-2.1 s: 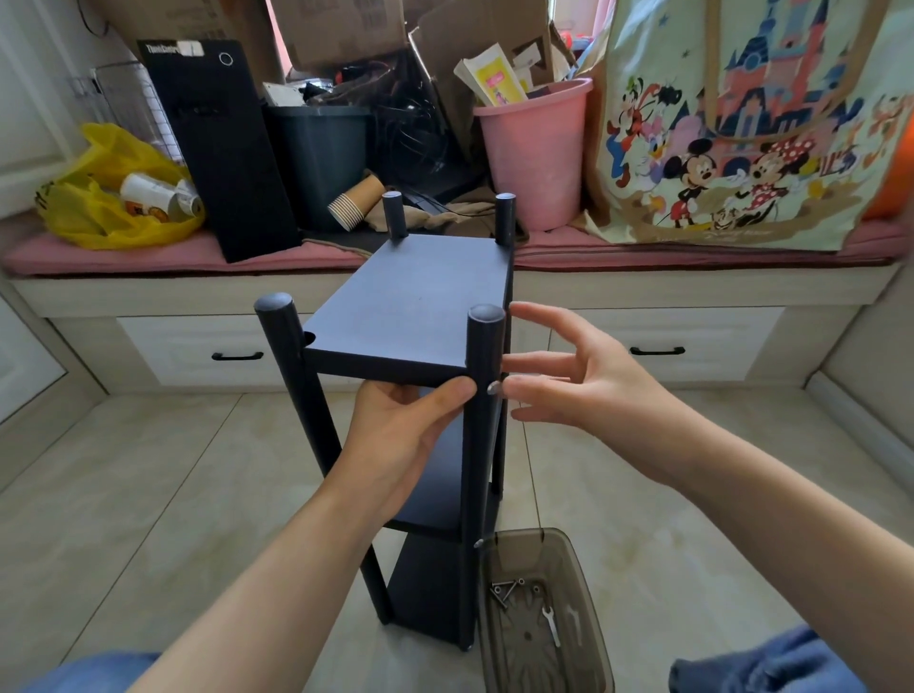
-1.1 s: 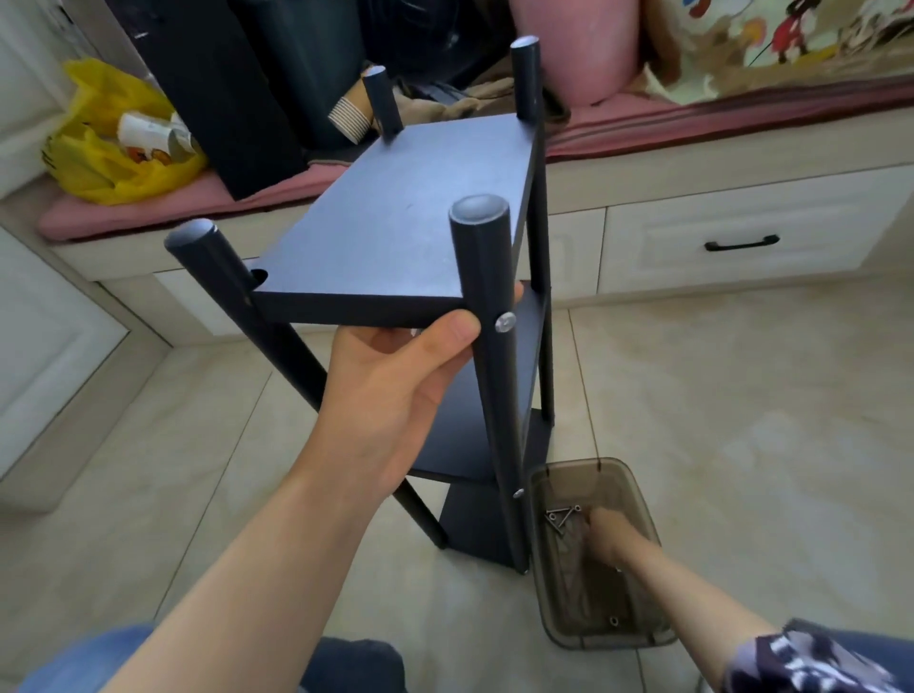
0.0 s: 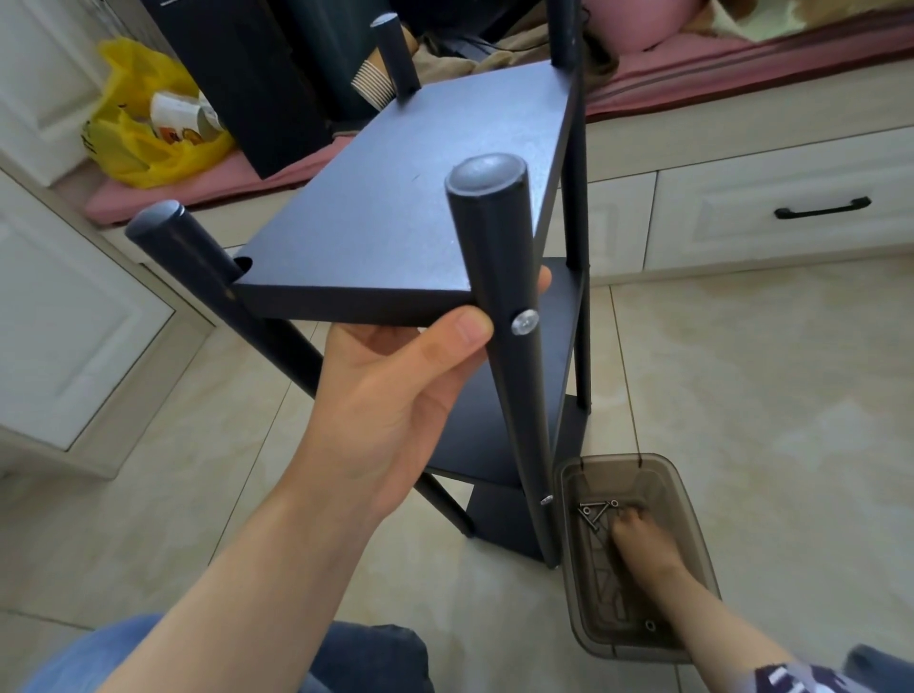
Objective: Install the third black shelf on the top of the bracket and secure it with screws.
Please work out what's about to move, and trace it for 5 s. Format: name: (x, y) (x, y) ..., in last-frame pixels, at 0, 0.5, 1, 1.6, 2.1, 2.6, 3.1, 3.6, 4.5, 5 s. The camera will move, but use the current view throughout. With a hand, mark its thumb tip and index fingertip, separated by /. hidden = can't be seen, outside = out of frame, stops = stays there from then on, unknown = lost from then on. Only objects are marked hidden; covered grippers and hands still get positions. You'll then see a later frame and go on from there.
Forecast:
black three-tier shelf rack: (478, 372) (455, 388) (443, 413) (453, 397) (451, 400) (441, 423) (370, 401) (235, 377) (308, 444) (331, 470)
small metal nut: hidden hidden hidden hidden hidden hidden hidden hidden (244, 453) (267, 499)
left hand: (488, 305)/(480, 230) (490, 314)/(490, 241) (485, 313)/(474, 234) (493, 319)/(481, 237) (446, 339)/(426, 392) (587, 305)/(560, 137) (426, 274)/(416, 118) (108, 269)/(105, 197) (224, 548)/(215, 511) (260, 596)/(255, 564)
right hand: (632, 530)/(618, 513) (621, 516)/(613, 511) (616, 238)/(617, 302) (490, 175)/(491, 186) (493, 157)/(513, 141) (490, 154)/(517, 138) (396, 156)/(422, 132) (131, 212)/(148, 206) (217, 498)/(247, 459) (250, 550)/(264, 510)

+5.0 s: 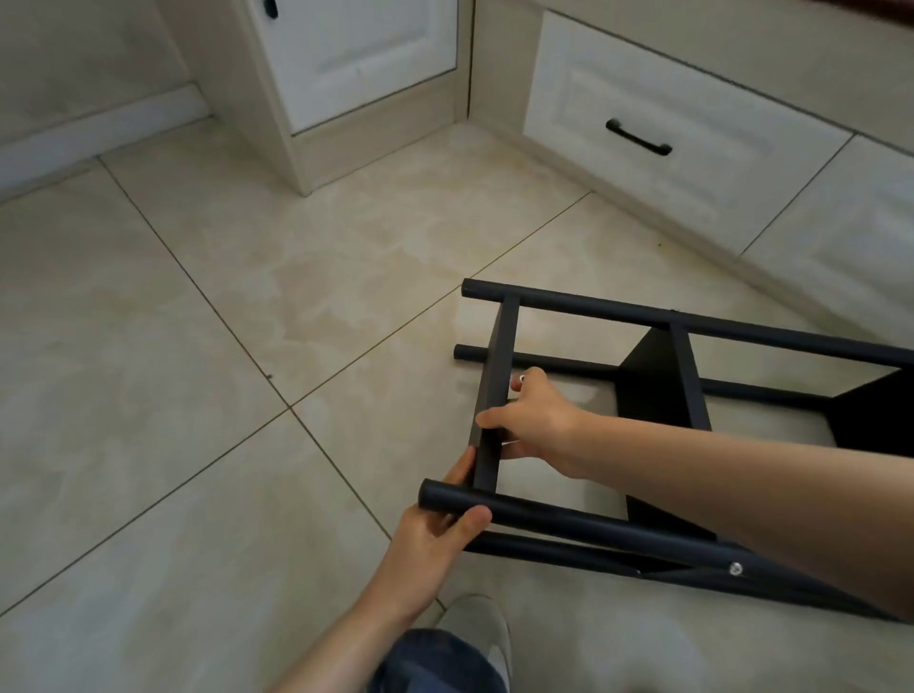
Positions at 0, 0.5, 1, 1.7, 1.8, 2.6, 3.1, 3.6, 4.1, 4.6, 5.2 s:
black three-tier shelf rack: (660, 429) (673, 454) (663, 445) (660, 456) (659, 452) (662, 463) (665, 460) (660, 430) (653, 436) stops
small metal nut: (521, 379) hidden hidden (522, 278) (523, 278) (524, 276) (528, 284) hidden hidden hidden hidden
left hand: (492, 506)/(472, 443) (485, 534)/(472, 477) (504, 533)/(479, 469) (508, 408)/(486, 372) (513, 367)/(502, 349) (495, 334)/(491, 325) (502, 341)/(492, 337) (519, 484)/(506, 403) (485, 561)/(482, 438) (483, 552)/(476, 443) (477, 555)/(482, 443)
right hand: (476, 422)/(499, 383) (535, 341)/(542, 358) (519, 318)/(525, 293) (513, 313)/(524, 288) (514, 313)/(524, 287) (518, 313)/(527, 286) (523, 316)/(532, 296) (495, 383)/(491, 407) (451, 446)/(462, 435) (514, 481)/(511, 492) (476, 516)/(471, 516)

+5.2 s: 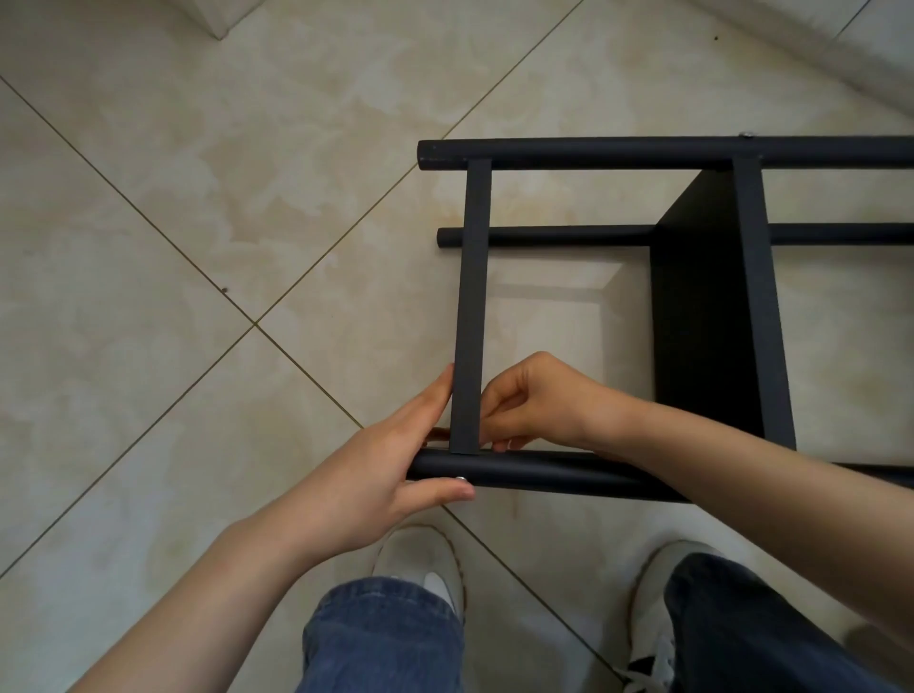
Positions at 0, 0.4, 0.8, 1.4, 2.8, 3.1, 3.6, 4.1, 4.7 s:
right hand: (477, 434)/(470, 434) (477, 427)/(465, 433) (475, 432)/(466, 437) (454, 437)/(454, 452) (465, 442)/(462, 452) (467, 441)/(461, 452) (462, 438)/(459, 449) (469, 438)/(466, 448) (460, 434)/(460, 453)

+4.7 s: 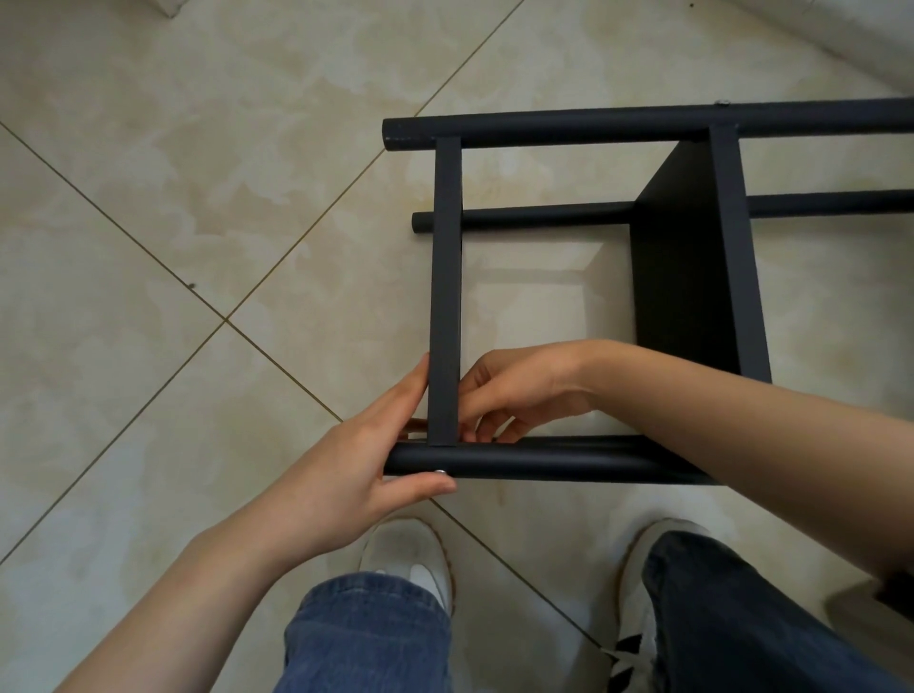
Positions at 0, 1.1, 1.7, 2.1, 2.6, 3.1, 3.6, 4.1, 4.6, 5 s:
black three-tier shelf rack: (694, 286) (693, 287) (689, 289) (690, 289) (714, 294) (890, 272) hidden hidden hidden hidden
left hand: (459, 479)/(450, 338) (470, 490)/(468, 350) (464, 474)/(461, 347) (462, 479)/(424, 348) (471, 440)/(434, 368) (514, 376)/(453, 259) unknown
right hand: (438, 425)/(439, 444) (448, 427)/(442, 446) (449, 433)/(442, 449) (456, 414)/(451, 440) (537, 445)/(500, 425) (696, 412)/(649, 375) unknown

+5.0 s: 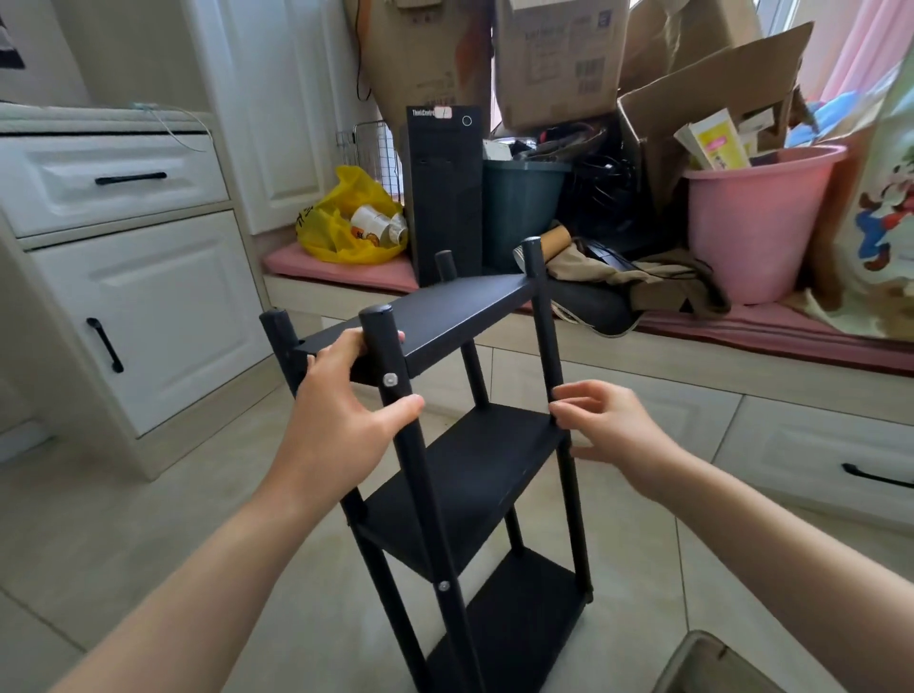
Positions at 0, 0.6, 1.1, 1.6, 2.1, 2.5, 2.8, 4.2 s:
black three-tier shelf rack: (460, 479) (457, 482) (500, 475) (518, 485) (545, 500) (544, 482) (555, 485) (571, 499)
translucent brown plastic parts box: (714, 669) (714, 669) (714, 669) (714, 669) (714, 669) (714, 669) (714, 669) outside
left hand: (419, 399)/(408, 342) (345, 412)/(345, 335) (375, 372)/(362, 312) (381, 358)/(352, 343) (573, 427)/(573, 414) (626, 419)/(639, 411) (633, 409)/(649, 396) (641, 417)/(675, 416)
right hand: (551, 403)/(550, 392) (570, 400)/(577, 384) (611, 427)/(615, 418) (620, 454)/(616, 437) (621, 458)/(621, 444) (625, 469)/(635, 450) (626, 470)/(640, 453) outside

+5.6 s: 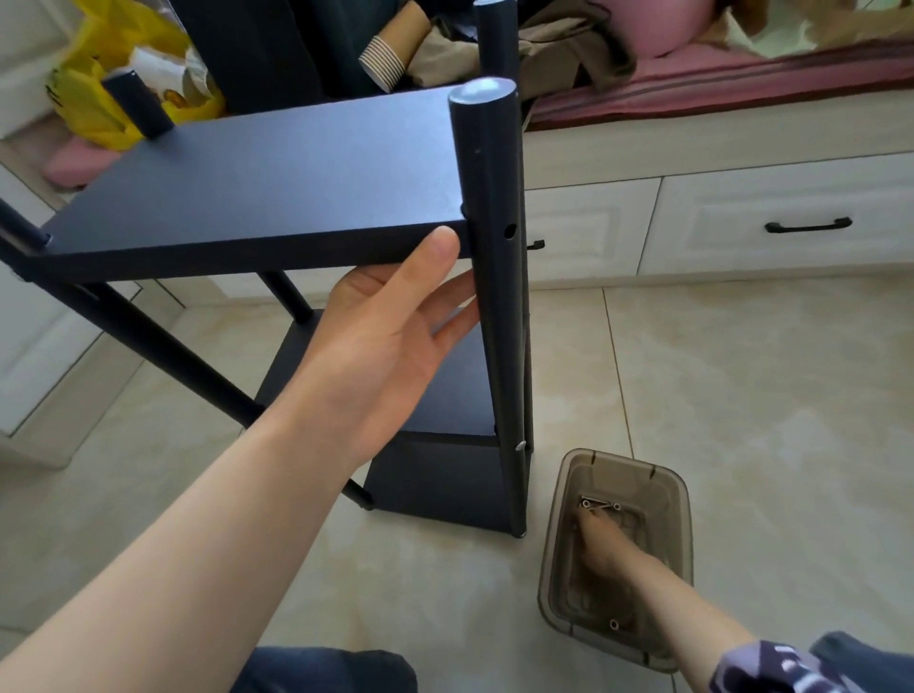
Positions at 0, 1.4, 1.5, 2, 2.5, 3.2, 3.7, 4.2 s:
black three-tier shelf rack: (386, 372) (336, 402) (334, 403) (326, 396) (330, 398) (339, 400) stops
silver screw: hidden hidden (566, 440) (544, 226) (540, 229) (532, 227) hidden hidden
left hand: (448, 245)/(488, 232) (455, 242)/(492, 220) (454, 239)/(484, 217) (447, 230)/(480, 203) (462, 219)/(502, 199) (475, 234)/(505, 206) stops
right hand: (586, 545)/(576, 508) (620, 478)/(602, 495) (605, 435)/(582, 448) (581, 267)/(575, 243) (560, 271)/(562, 246) (549, 239)/(544, 227) (525, 230)/(508, 76) (530, 236)/(483, 96)

